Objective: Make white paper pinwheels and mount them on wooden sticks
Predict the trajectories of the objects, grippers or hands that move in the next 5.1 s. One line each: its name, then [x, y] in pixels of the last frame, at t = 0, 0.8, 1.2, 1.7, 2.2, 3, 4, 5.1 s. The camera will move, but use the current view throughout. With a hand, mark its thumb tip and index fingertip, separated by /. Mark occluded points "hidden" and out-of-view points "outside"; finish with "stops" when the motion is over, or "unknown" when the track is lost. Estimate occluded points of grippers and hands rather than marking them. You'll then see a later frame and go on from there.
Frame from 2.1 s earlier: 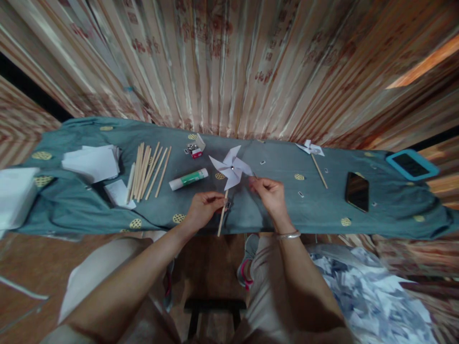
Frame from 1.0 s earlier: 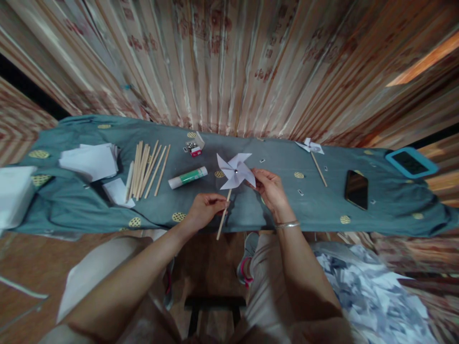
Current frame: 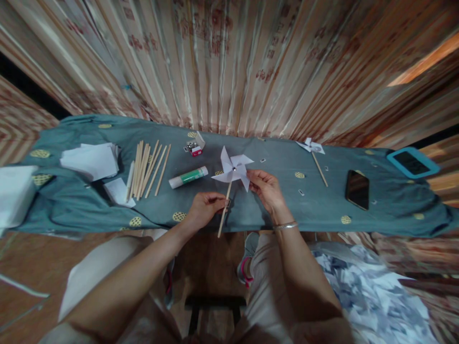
white paper pinwheel on wooden stick: [232, 174] [234, 172] hidden hidden hidden [245, 174] [244, 172] hidden
right hand: [245, 175]/[247, 176] [241, 176]/[242, 179] [237, 178]/[238, 179] [233, 179]/[234, 182] [245, 176]/[245, 184] [250, 171]/[253, 181] [244, 174]/[246, 179] [234, 177]/[236, 183]

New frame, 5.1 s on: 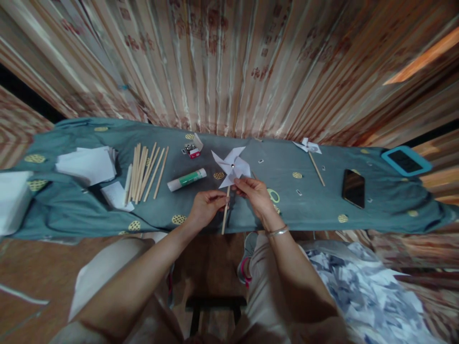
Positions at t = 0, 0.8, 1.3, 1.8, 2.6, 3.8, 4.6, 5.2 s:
white paper pinwheel on wooden stick: [232, 172] [217, 154] [225, 151] [296, 142] [307, 146] stops
left hand: [233, 200]/[230, 200] [224, 181]/[220, 182] [228, 178]/[225, 179] [239, 195]/[236, 190] [244, 198]/[241, 194] [217, 186]/[212, 195] [97, 201]/[106, 213] [106, 180]/[104, 174]
right hand: [232, 180]/[234, 185] [215, 210]/[220, 212] [220, 202]/[224, 207] [293, 181]/[291, 185] [309, 168]/[316, 172] [218, 183]/[221, 171] stops

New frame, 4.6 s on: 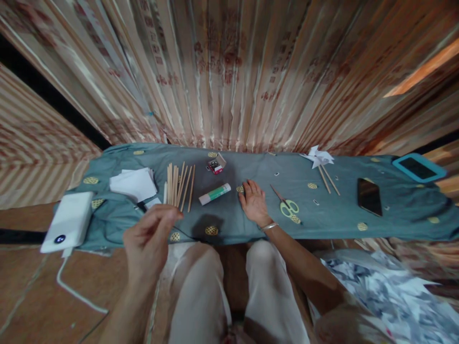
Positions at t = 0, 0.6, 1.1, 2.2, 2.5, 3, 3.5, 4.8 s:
white square paper sheet: hidden [137, 183] [137, 183] [173, 191] [248, 200] [246, 207] [248, 214] [235, 213]
left hand: [172, 215]/[174, 225] [149, 196]/[146, 191] [148, 195]/[146, 192] [168, 193]/[166, 190] [234, 201]/[226, 200] [236, 206]/[231, 208] [236, 227]/[240, 219] [240, 239]/[247, 224]
right hand: [240, 193]/[243, 183] [240, 193]/[243, 184] [240, 194]/[243, 184] [240, 192]/[242, 183] [265, 184]/[258, 180] [259, 230]/[253, 212] [258, 227]/[252, 229] [243, 208]/[241, 210]

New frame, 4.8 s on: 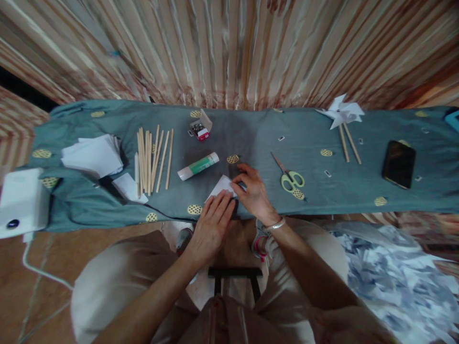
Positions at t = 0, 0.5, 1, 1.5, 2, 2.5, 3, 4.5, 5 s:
white square paper sheet: [223, 189] [223, 188] [223, 188] [223, 189] [224, 187] [227, 188] [227, 188] [237, 186] [234, 193]
left hand: [227, 219]/[236, 202] [225, 219]/[233, 200] [225, 220]/[233, 200] [226, 221]/[233, 200] [226, 220]/[233, 200] [224, 221]/[233, 199] [202, 224]/[209, 202] [224, 208]/[223, 182] [226, 199]/[225, 174]
right hand: [233, 183]/[231, 185] [232, 182]/[232, 184] [232, 181]/[231, 184] [232, 181]/[231, 182] [229, 187]/[234, 172] [249, 187]/[250, 172] [254, 187]/[253, 174] [248, 193]/[250, 192] [242, 195]/[239, 193]

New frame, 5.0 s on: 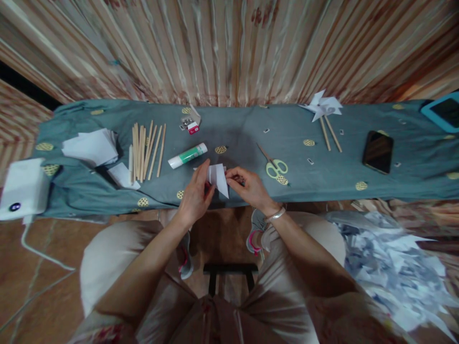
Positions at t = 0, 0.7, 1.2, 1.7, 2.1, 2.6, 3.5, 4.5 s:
left hand: [213, 185]/[211, 160] [207, 182]/[215, 179] [215, 190]/[221, 185] [217, 199]/[222, 196] [213, 196]/[217, 195] [209, 191]/[211, 196] [207, 190]/[210, 186] [208, 188]/[212, 185]
right hand: [227, 180]/[225, 179] [245, 181]/[227, 163] [239, 187]/[229, 184] [238, 195]/[229, 196] [230, 184]/[228, 186] [223, 180]/[225, 182] [231, 180]/[235, 184] [231, 180]/[237, 184]

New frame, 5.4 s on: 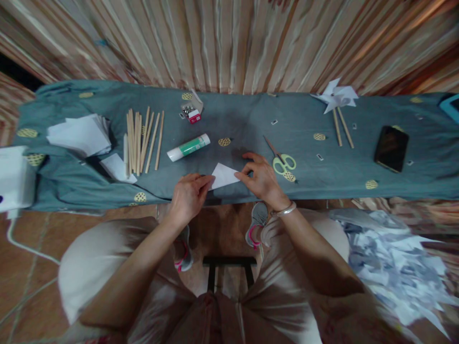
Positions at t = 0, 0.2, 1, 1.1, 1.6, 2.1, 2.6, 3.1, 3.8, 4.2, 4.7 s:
white square paper sheet: [223, 176] [223, 176] [221, 176] [221, 176] [224, 174] [227, 174] [227, 175] [225, 176] [224, 176] [222, 177] [221, 160]
left hand: [210, 181]/[214, 179] [211, 181]/[215, 179] [212, 183]/[215, 180] [212, 182]/[214, 180] [219, 188]/[222, 176] [221, 196]/[223, 177] [218, 199]/[229, 183] [200, 205]/[212, 190] [195, 208]/[206, 193] [194, 209]/[205, 194] [192, 187]/[188, 168]
right hand: [233, 173]/[241, 179] [234, 173]/[242, 179] [233, 184]/[220, 177] [234, 183]/[220, 176] [234, 183]/[221, 174] [240, 194]/[230, 184] [252, 189]/[241, 179] [255, 188]/[245, 179] [248, 176]/[245, 164] [237, 171]/[233, 172] [240, 165]/[238, 163]

